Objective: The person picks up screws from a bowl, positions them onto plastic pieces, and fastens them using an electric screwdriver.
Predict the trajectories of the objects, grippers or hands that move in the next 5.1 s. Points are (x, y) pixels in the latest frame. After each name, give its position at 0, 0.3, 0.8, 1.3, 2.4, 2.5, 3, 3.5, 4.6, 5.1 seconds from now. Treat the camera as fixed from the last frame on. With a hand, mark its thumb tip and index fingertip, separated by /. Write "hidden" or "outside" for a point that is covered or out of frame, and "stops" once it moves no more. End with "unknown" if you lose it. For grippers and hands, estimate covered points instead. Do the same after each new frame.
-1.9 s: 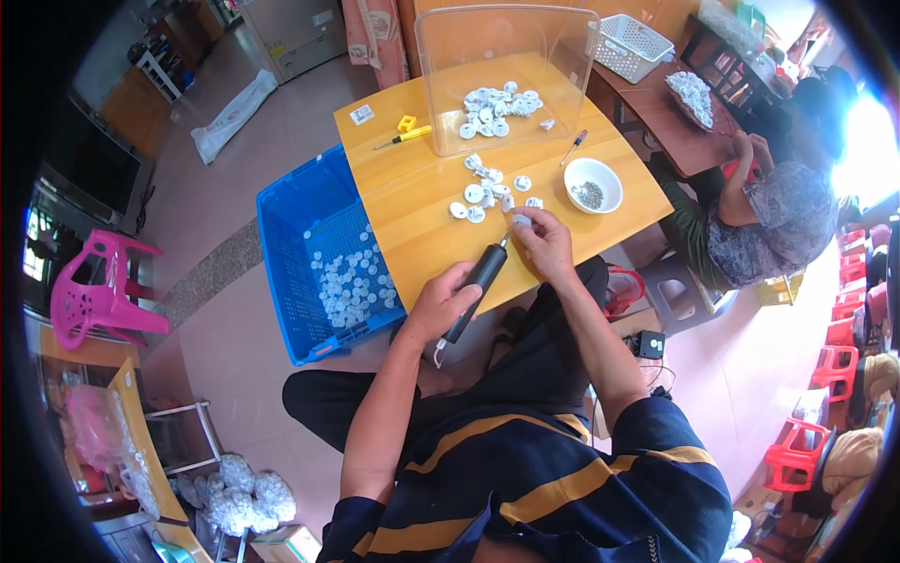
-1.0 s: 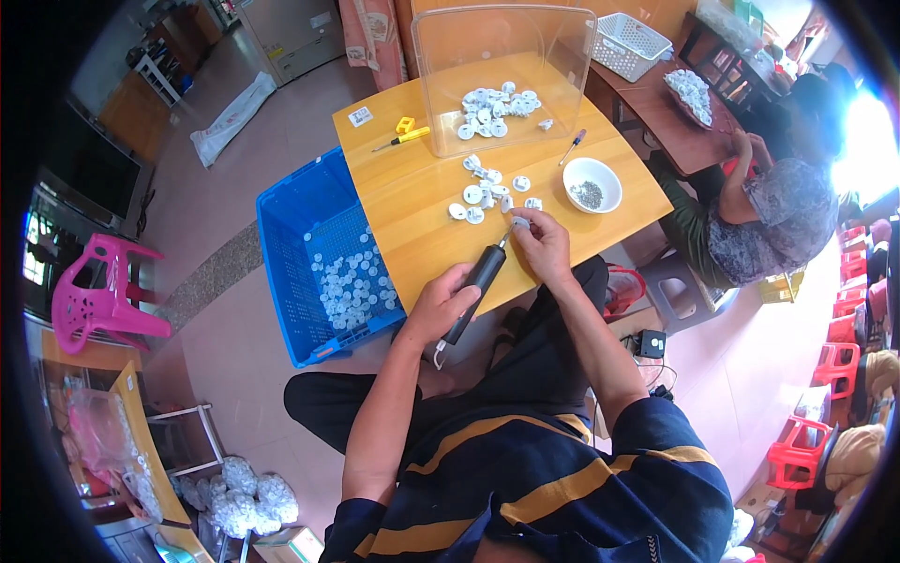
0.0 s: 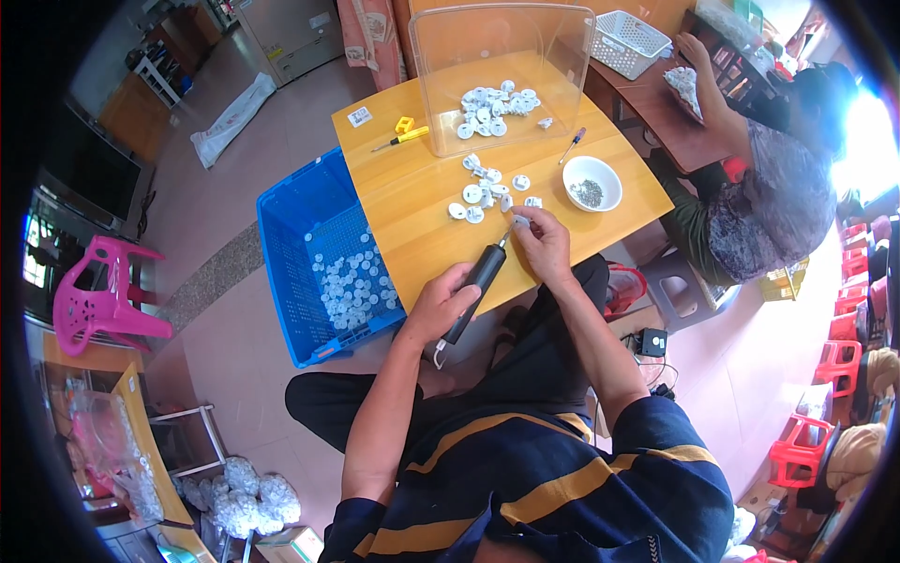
round white plastic piece: (520, 221) (520, 221) (520, 221) (519, 223) (517, 225) (517, 225) (516, 225) (516, 225) (542, 189) (542, 189)
right hand: (516, 224)/(514, 211) (517, 224)/(514, 210) (516, 224)/(514, 212) (518, 227)/(514, 213) (514, 230)/(511, 215) (513, 230)/(511, 216) (512, 231)/(509, 216) (511, 231)/(509, 216) (580, 169)/(578, 163) (580, 185)/(582, 184)

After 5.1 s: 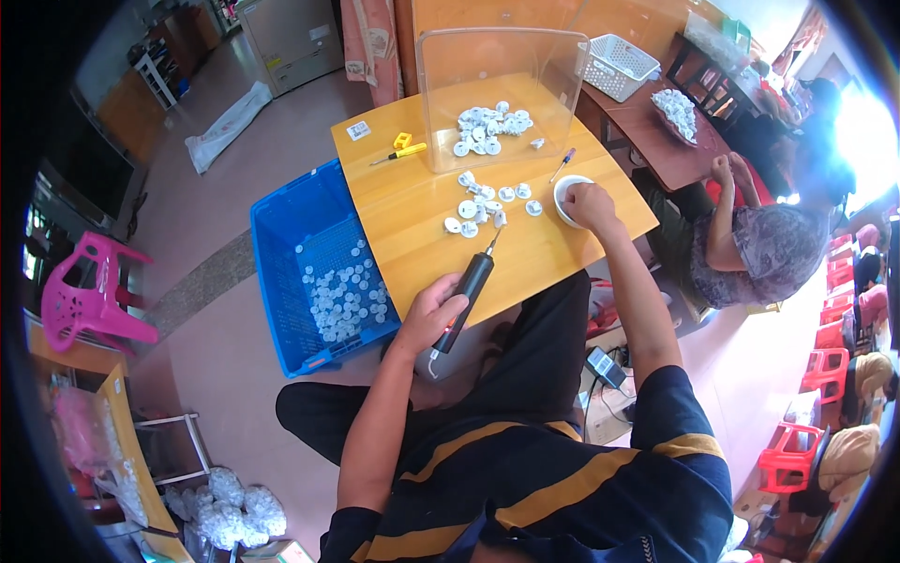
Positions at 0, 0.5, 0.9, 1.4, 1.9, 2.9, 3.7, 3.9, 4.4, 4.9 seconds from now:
round white plastic piece: (499, 218) (499, 218) (499, 218) (499, 218) (499, 218) (499, 218) (511, 220) (517, 222) (512, 228) (509, 231)
right hand: (568, 203)/(571, 203) (563, 197)/(566, 198) (564, 194)/(570, 194) (570, 196)/(571, 191) (522, 218)/(520, 214) (508, 230)/(506, 222) (509, 222)/(507, 212) (512, 225)/(511, 214) (507, 226)/(508, 223) (502, 231)/(502, 226)

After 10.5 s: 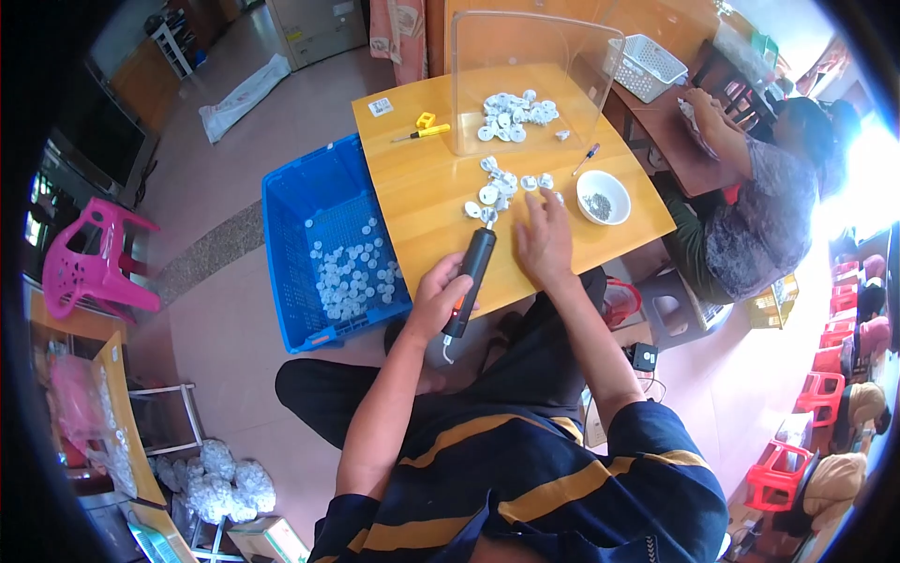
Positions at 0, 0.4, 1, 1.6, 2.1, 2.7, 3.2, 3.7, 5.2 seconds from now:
round white plastic piece: (489, 214) (489, 214) (489, 214) (489, 214) (489, 214) (489, 214) (489, 214) (489, 214) (518, 199)
right hand: (519, 229)/(531, 197) (471, 212)/(496, 174) (565, 176)/(570, 161) (591, 206)/(594, 204) (593, 194)/(596, 193) (537, 198)/(534, 196) (512, 204)/(512, 198) stops

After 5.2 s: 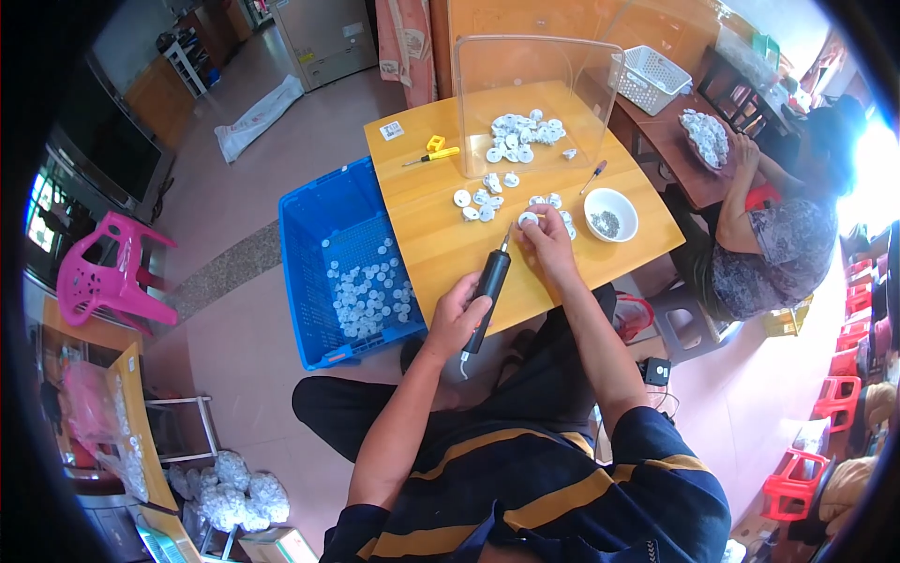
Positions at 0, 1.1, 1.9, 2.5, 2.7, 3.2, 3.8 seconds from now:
right hand: (523, 221)/(523, 212) (521, 228)/(517, 223) (521, 227)/(517, 225) stops

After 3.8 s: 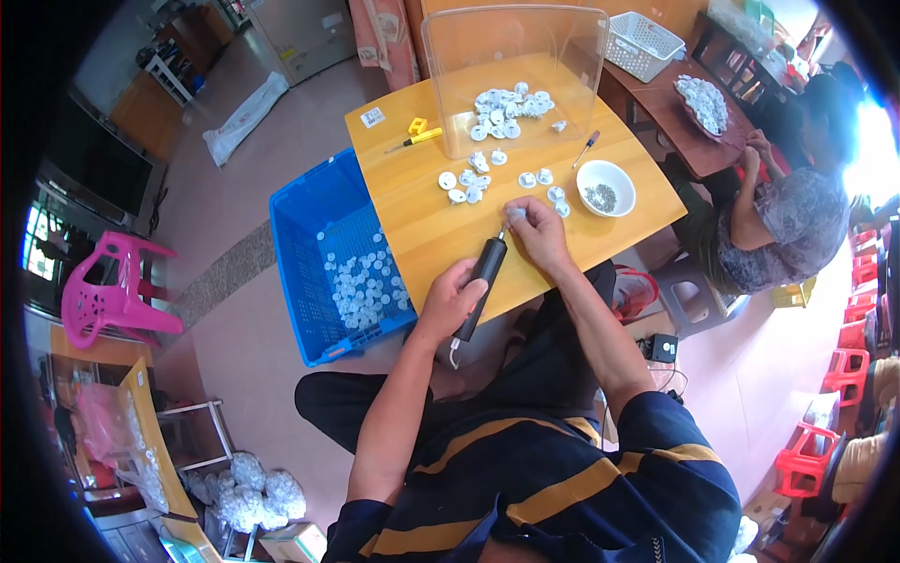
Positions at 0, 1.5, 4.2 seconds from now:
round white plastic piece: (516, 214) (512, 220) (540, 199)

